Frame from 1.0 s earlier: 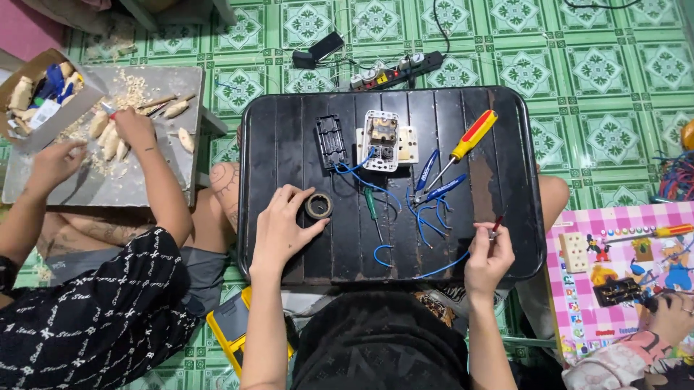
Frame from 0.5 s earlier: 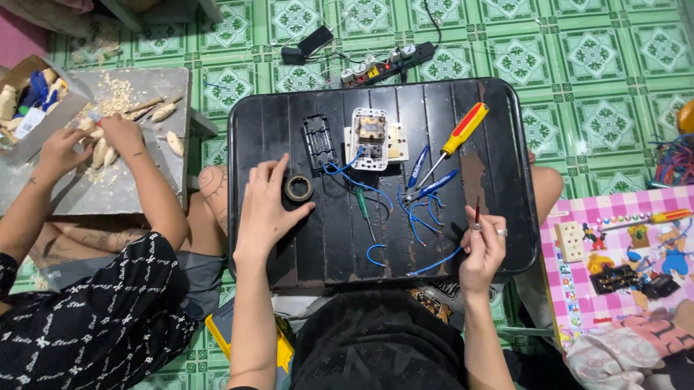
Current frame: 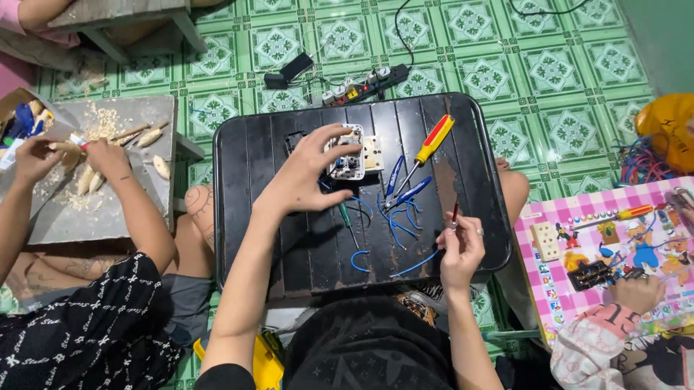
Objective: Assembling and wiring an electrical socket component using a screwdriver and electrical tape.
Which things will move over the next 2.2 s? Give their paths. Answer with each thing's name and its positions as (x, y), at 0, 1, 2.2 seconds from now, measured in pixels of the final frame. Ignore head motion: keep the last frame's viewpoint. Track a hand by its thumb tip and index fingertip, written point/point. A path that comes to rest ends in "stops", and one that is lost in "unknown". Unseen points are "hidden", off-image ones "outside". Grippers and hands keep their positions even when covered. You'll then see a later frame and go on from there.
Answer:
small red screwdriver: (454, 217) (462, 217) (360, 239)
left hand: (350, 195)/(361, 148) (351, 181)/(354, 142) (301, 191)/(300, 181)
right hand: (452, 228)/(448, 214) (451, 211)/(451, 206) (356, 211)/(354, 213)

